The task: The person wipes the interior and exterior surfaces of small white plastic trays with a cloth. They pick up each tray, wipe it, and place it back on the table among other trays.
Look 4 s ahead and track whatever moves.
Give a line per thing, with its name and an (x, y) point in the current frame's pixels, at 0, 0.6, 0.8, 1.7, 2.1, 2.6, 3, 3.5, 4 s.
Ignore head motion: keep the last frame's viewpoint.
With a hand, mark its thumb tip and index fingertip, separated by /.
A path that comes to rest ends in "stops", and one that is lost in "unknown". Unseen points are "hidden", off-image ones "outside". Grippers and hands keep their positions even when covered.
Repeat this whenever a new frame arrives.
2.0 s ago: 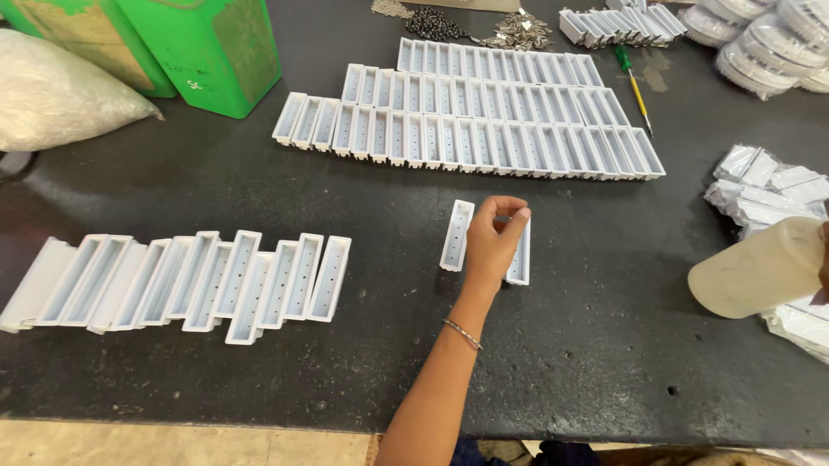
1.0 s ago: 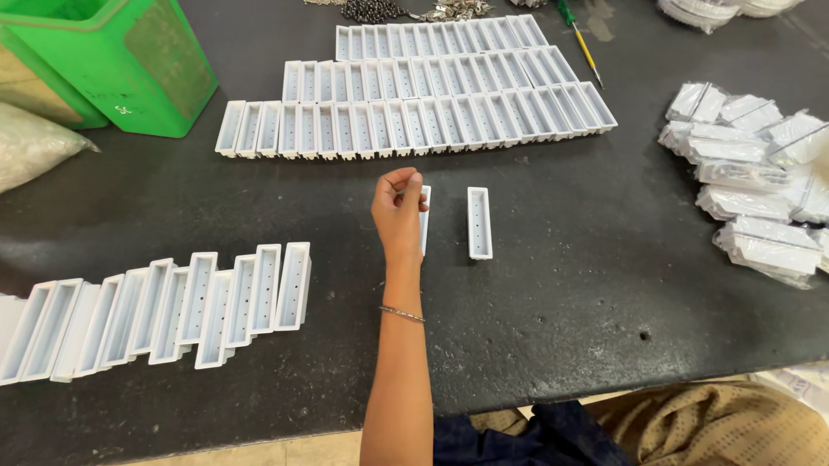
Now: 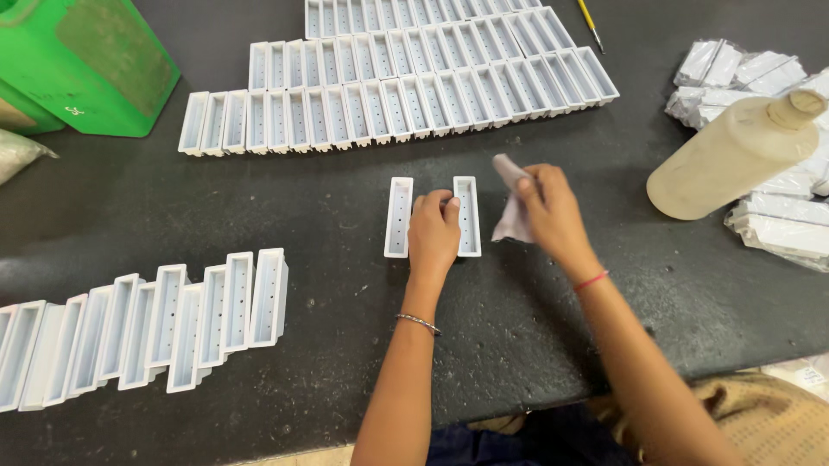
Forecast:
pale grey cloth: (512, 201) (476, 216) (486, 265) (550, 172) (554, 172) (519, 187) (504, 193) (480, 240) (465, 284)
small white plastic tray: (466, 216) (468, 212) (468, 210) (492, 193) (490, 185) (468, 209) (479, 217) (461, 208) (437, 202)
left hand: (456, 200)/(449, 194) (454, 193)/(453, 183) (455, 191)/(454, 180) (487, 226)/(463, 166) (483, 199)/(463, 185) (448, 174)/(469, 175) (464, 172)/(482, 179) (437, 169)/(452, 175) (403, 173)/(422, 178)
right hand: (523, 180)/(523, 172) (483, 201)/(472, 187) (488, 242)/(477, 228) (560, 158)/(559, 151) (566, 158)/(566, 149) (529, 167)/(524, 150) (509, 177)/(506, 156) (487, 220)/(474, 204) (471, 262)/(465, 242)

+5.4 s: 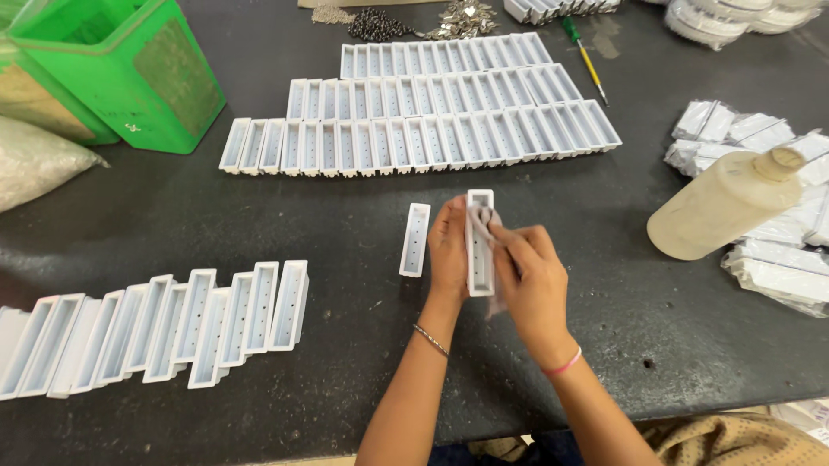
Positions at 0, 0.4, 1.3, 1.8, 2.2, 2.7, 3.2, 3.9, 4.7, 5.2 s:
pale grey cloth: (490, 246) (493, 202) (476, 284) (498, 224) (514, 225) (508, 227) (476, 287) (533, 318) (550, 241) (528, 252)
small white plastic tray: (481, 242) (490, 250) (482, 240) (488, 250) (494, 250) (490, 249) (470, 235) (459, 235) (491, 259) (495, 265)
left hand: (455, 204)/(477, 205) (471, 207)/(486, 209) (459, 202)/(473, 209) (473, 208)/(483, 208) (482, 210)/(489, 208) (479, 209)/(486, 207) (451, 202)/(462, 204) (436, 198)/(462, 201) (492, 226)/(508, 237) (497, 229)/(499, 239)
right hand: (496, 247)/(494, 226) (503, 214)/(500, 193) (487, 296)/(476, 277) (507, 206)/(504, 195) (516, 202)/(517, 191) (512, 203)/(512, 191) (491, 290)/(471, 277) (532, 295)/(526, 286) (561, 221)/(558, 211) (526, 229)/(525, 224)

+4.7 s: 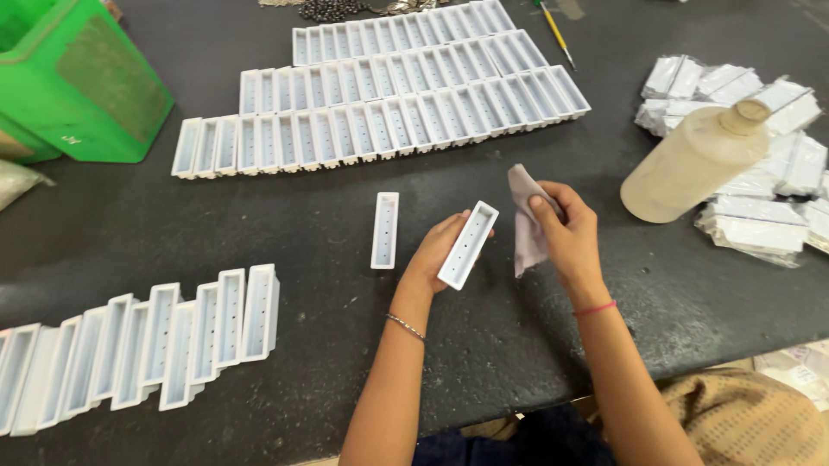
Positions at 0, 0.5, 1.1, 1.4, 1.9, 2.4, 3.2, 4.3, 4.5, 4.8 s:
pale grey cloth: (526, 220) (505, 233) (515, 248) (516, 248) (514, 250) (513, 275) (549, 226) (461, 236) (473, 233) (473, 243)
small white plastic tray: (468, 245) (472, 251) (475, 258) (475, 260) (467, 248) (457, 225) (557, 155) (580, 148) stops
small white plastic tray: (385, 230) (385, 230) (385, 230) (385, 230) (385, 230) (385, 230) (385, 230) (437, 228) (448, 222) (443, 222)
left hand: (467, 210)/(484, 220) (472, 213)/(476, 222) (482, 220)/(482, 226) (481, 222)/(482, 228) (467, 210)/(475, 218) (436, 194)/(445, 196) (355, 191)/(341, 179) (423, 216)/(421, 213) (434, 212)/(432, 207) (426, 209)/(440, 204)
right hand: (535, 199)/(532, 189) (501, 210)/(500, 205) (505, 224)/(503, 221) (505, 224)/(503, 221) (510, 226)/(508, 224) (498, 255)/(489, 233) (551, 197)/(558, 189) (455, 217)/(452, 205) (468, 212)/(465, 200) (474, 209)/(472, 199)

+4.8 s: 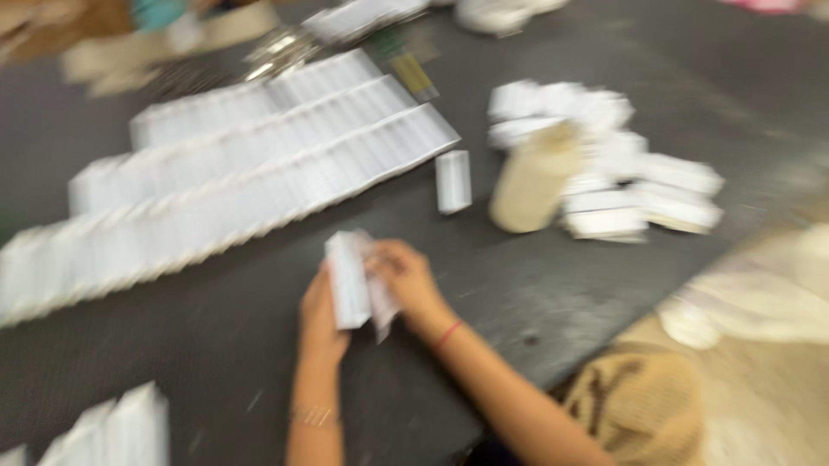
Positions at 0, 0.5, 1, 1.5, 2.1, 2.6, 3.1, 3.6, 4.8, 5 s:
pale grey cloth: (380, 295) (345, 253) (382, 275) (379, 279) (369, 296) (364, 349) (357, 343) (363, 300) (367, 358) (360, 359)
small white plastic tray: (347, 280) (340, 285) (366, 293) (370, 292) (360, 284) (355, 279) (345, 277) (347, 282) (332, 277) (320, 282)
left hand: (327, 272)/(342, 261) (344, 245)/(347, 239) (352, 272)/(357, 262) (362, 261)/(366, 252) (350, 258)/(353, 248) (331, 261)/(340, 252) (315, 260)/(328, 251) (320, 260)/(334, 246) (300, 269)/(313, 251) (283, 273)/(295, 255)
right hand: (372, 261)/(368, 251) (363, 272)/(351, 260) (381, 261)/(376, 247) (373, 260)/(371, 245) (363, 273)/(351, 264) (369, 338)/(354, 327) (367, 335)/(347, 323) (359, 273)/(337, 267) (362, 329)/(349, 318) (350, 325)/(345, 313)

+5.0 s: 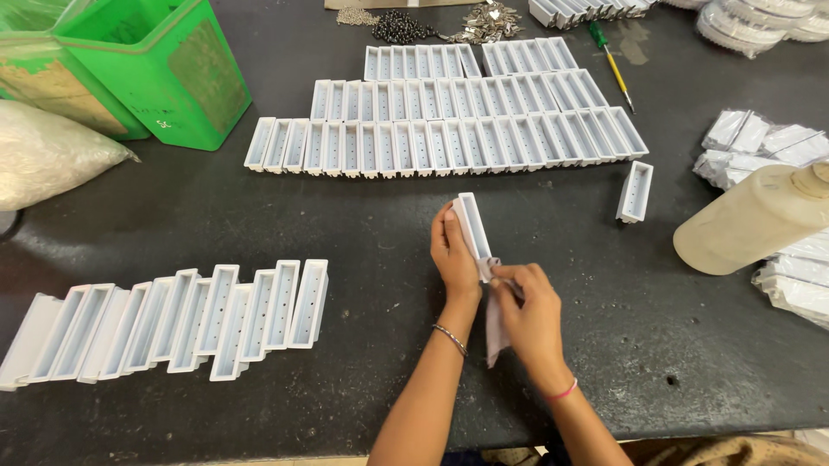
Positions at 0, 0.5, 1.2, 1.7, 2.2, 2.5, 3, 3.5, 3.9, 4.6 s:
pale grey cloth: (494, 315) (519, 278) (512, 229) (554, 261) (508, 305) (497, 297) (517, 282) (592, 252) (575, 250) (563, 246)
small white plastic tray: (474, 236) (490, 240) (497, 250) (473, 233) (445, 223) (443, 221) (481, 219) (602, 195) (617, 190) (617, 190)
small white plastic tray: (281, 304) (281, 304) (281, 304) (281, 304) (281, 304) (281, 304) (281, 304) (281, 304) (281, 304) (301, 282)
left hand: (447, 215)/(458, 205) (464, 215)/(476, 205) (482, 218)/(495, 207) (455, 207)/(477, 201) (425, 203)/(445, 194) (424, 201)/(441, 191) (475, 213)/(459, 195) (479, 219)/(458, 204) (478, 218)/(462, 202) (309, 298)/(288, 282)
right hand: (496, 282)/(495, 269) (527, 254)/(525, 239) (523, 207)/(522, 198) (546, 235)/(545, 221) (489, 290)/(481, 275) (482, 283)/(476, 256) (511, 257)/(512, 240) (605, 227)/(608, 214) (582, 227)/(594, 220) (566, 229)/(572, 217)

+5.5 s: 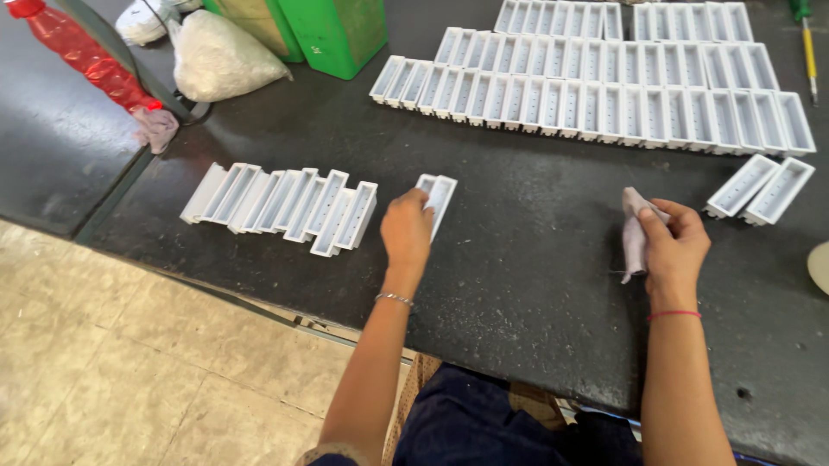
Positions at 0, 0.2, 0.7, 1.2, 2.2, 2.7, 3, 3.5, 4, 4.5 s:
pale grey cloth: (635, 234) (627, 235) (621, 235) (634, 229) (559, 274) (550, 272) (557, 310) (564, 206) (536, 283) (525, 287)
small white plastic tray: (439, 205) (479, 184) (554, 214) (556, 202) (559, 219) (552, 214) (553, 216) (551, 223) (550, 213) (539, 203)
small white plastic tray: (422, 194) (459, 174) (447, 188) stops
left hand: (430, 210)/(423, 200) (479, 191)/(469, 180) (536, 231)/(526, 186) (544, 174)/(551, 170) (561, 177)/(574, 192) (551, 174)/(564, 186) (548, 174)/(561, 189) (557, 178)/(570, 183) (548, 171)/(562, 184) (525, 164)/(540, 175)
right hand: (643, 212)/(654, 203) (637, 214)/(645, 206) (634, 212)/(639, 202) (645, 204)/(648, 192) (571, 250)/(563, 232) (559, 249)/(548, 232) (558, 274)/(550, 265) (571, 189)/(564, 172) (552, 288)/(538, 277) (535, 260)/(537, 241)

